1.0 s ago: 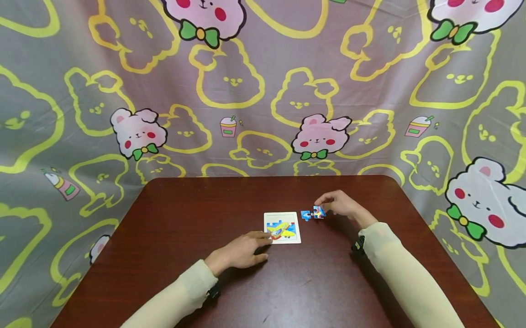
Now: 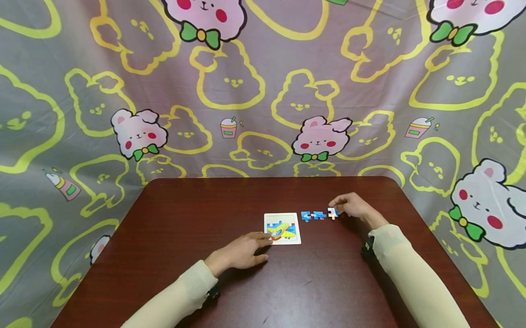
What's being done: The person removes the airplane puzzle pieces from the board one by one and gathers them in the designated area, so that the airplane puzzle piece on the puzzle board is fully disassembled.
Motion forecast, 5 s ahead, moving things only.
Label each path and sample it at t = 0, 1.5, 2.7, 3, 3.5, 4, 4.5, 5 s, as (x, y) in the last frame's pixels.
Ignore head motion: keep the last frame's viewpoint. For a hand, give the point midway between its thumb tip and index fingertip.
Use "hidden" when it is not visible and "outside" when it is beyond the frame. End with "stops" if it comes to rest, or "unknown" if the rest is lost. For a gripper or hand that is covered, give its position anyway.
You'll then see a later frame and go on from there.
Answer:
right hand: (334, 207) (326, 206) (306, 206) (301, 208) (293, 209) (283, 213) (278, 219) (275, 222)

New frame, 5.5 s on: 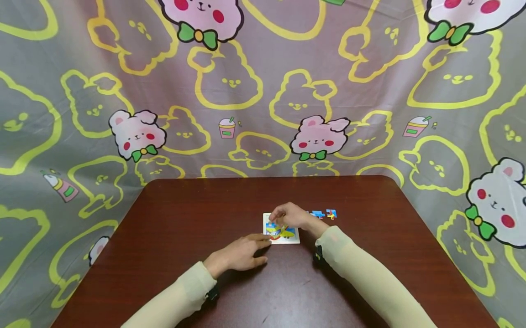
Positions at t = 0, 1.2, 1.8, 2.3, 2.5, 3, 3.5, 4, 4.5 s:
blue puzzle piece with yellow lower edge: (271, 227) (271, 226) (275, 224) (282, 221) (286, 220) (296, 221) (301, 223) (305, 225) (306, 226)
right hand: (274, 223) (272, 224) (275, 220) (283, 217) (287, 217) (297, 217) (302, 219) (305, 221) (306, 220)

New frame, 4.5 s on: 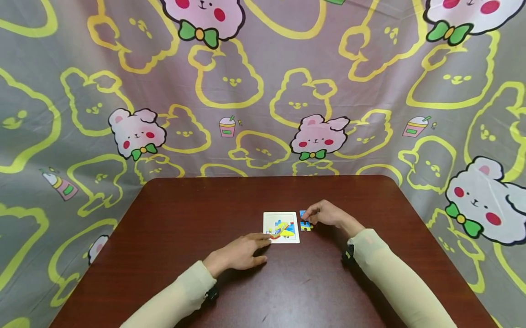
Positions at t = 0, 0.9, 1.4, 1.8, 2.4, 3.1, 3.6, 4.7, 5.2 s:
yellow and blue airplane wing puzzle piece: (281, 227) (281, 227) (281, 227) (281, 227) (281, 227) (280, 224) (280, 223) (287, 220) (297, 218)
right hand: (306, 220) (298, 217) (292, 216) (285, 218) (281, 220) (280, 220) (280, 221) (287, 216) (298, 213)

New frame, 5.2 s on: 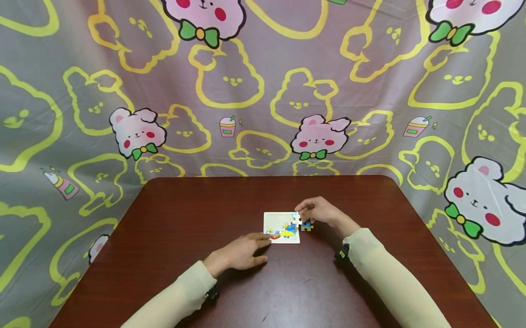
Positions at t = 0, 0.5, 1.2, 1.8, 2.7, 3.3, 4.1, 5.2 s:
yellow and blue airplane wing puzzle piece: (297, 219) (305, 220) (316, 222) (319, 225) stops
right hand: (298, 213) (307, 214) (318, 216) (321, 219) (315, 216) (303, 216) (292, 221) (289, 222)

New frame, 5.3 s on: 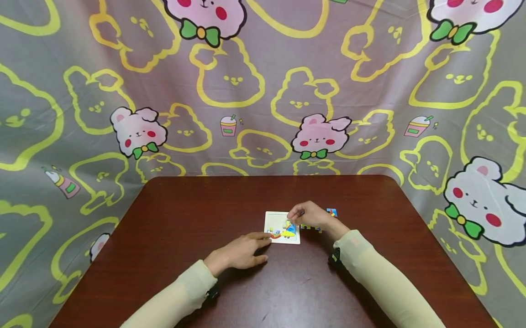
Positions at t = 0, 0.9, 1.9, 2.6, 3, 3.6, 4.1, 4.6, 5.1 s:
blue puzzle piece with yellow wingtip: (291, 226) (291, 225) (304, 221) (319, 219) (326, 221) (334, 223) stops
right hand: (290, 222) (291, 220) (305, 216) (320, 215) (327, 216) (334, 217) (336, 219) (335, 218) (328, 216)

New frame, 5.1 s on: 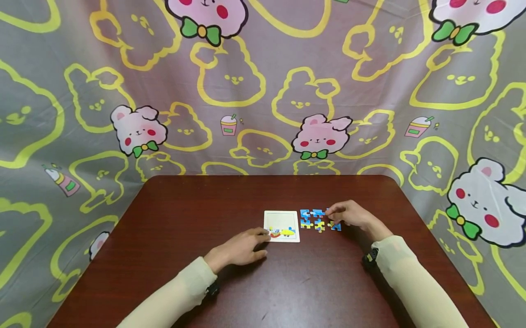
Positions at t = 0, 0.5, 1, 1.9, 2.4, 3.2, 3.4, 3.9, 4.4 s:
left hand: (268, 246) (267, 238) (265, 232) stops
right hand: (328, 216) (322, 216) (318, 217) (310, 217) (303, 219) (293, 221) (289, 222) (279, 224) (275, 227)

